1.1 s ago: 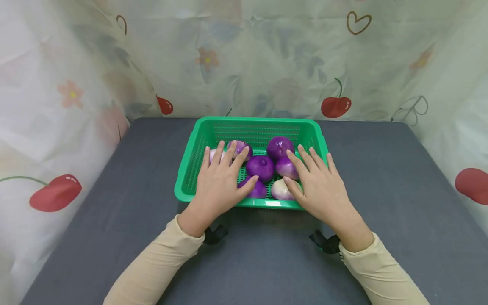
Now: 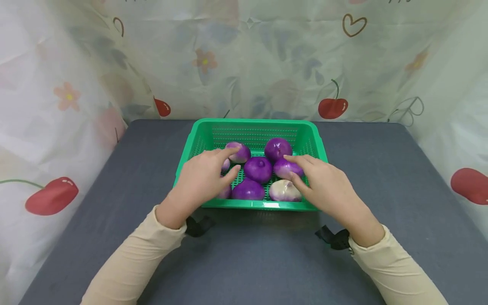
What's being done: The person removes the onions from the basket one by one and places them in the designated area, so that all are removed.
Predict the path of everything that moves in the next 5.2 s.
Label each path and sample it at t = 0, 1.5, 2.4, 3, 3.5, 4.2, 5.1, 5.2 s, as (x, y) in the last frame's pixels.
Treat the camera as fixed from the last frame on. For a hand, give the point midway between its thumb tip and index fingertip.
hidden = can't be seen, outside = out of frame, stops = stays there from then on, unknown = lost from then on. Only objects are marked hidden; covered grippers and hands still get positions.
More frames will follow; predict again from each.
white and purple onion: (285, 191) (285, 191) (280, 191) (274, 191) (274, 192) (275, 191) (322, 141) (340, 129)
left hand: (240, 159) (189, 149) stops
right hand: (285, 167) (280, 164) (274, 182) (272, 189) (272, 189) (273, 189) (322, 139) (337, 130)

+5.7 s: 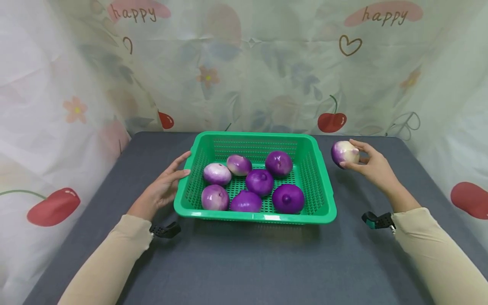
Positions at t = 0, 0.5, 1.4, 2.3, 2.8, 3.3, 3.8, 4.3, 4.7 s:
purple onion: (288, 199) (288, 199) (288, 199) (288, 199) (288, 199) (288, 199) (282, 201) (278, 203) (277, 200)
right hand: (341, 151) (338, 157) (338, 156) (336, 132) (288, 162) (275, 176) (274, 192) (273, 200) (270, 196)

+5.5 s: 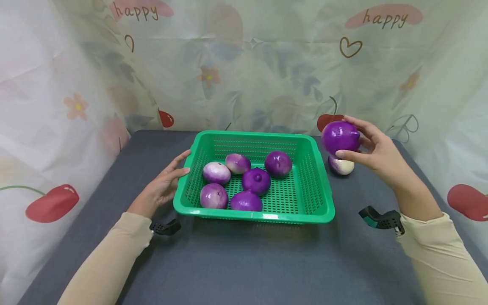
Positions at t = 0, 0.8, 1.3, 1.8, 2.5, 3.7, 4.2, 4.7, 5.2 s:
purple onion: (340, 140) (374, 148) (374, 158) (368, 163) hidden (366, 162) stops
right hand: (337, 136) (372, 141) (372, 152) (366, 157) unknown

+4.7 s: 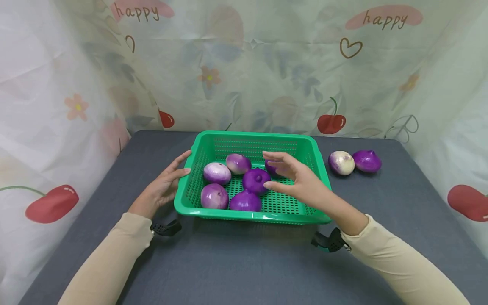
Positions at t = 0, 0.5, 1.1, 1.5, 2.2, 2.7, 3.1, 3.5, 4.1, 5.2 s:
purple onion: (246, 202) (246, 202) (245, 202) (246, 202) (262, 174) (334, 133) (374, 129) (389, 139) (403, 161) hidden
right hand: (265, 168) (247, 185) (245, 195) (247, 198) (265, 172) (333, 135) (370, 132) (386, 138) (400, 159) unknown

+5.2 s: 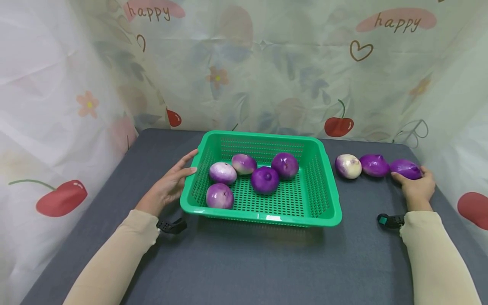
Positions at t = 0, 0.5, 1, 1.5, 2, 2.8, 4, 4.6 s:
purple onion: (265, 180) (265, 180) (265, 180) (265, 180) (265, 180) (264, 180) (266, 155) (345, 136)

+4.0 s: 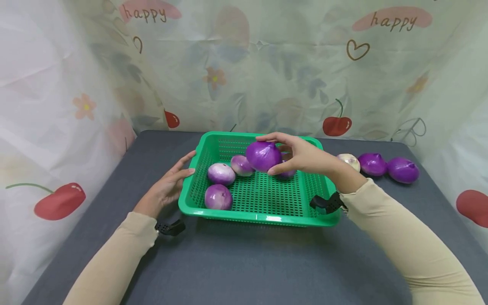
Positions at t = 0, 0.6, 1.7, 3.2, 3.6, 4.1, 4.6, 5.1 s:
purple onion: (264, 156) (341, 136) (352, 187) (350, 188) stops
right hand: (263, 156) (339, 137) (348, 184) (346, 183) (346, 183) (347, 178) (337, 134) (289, 124)

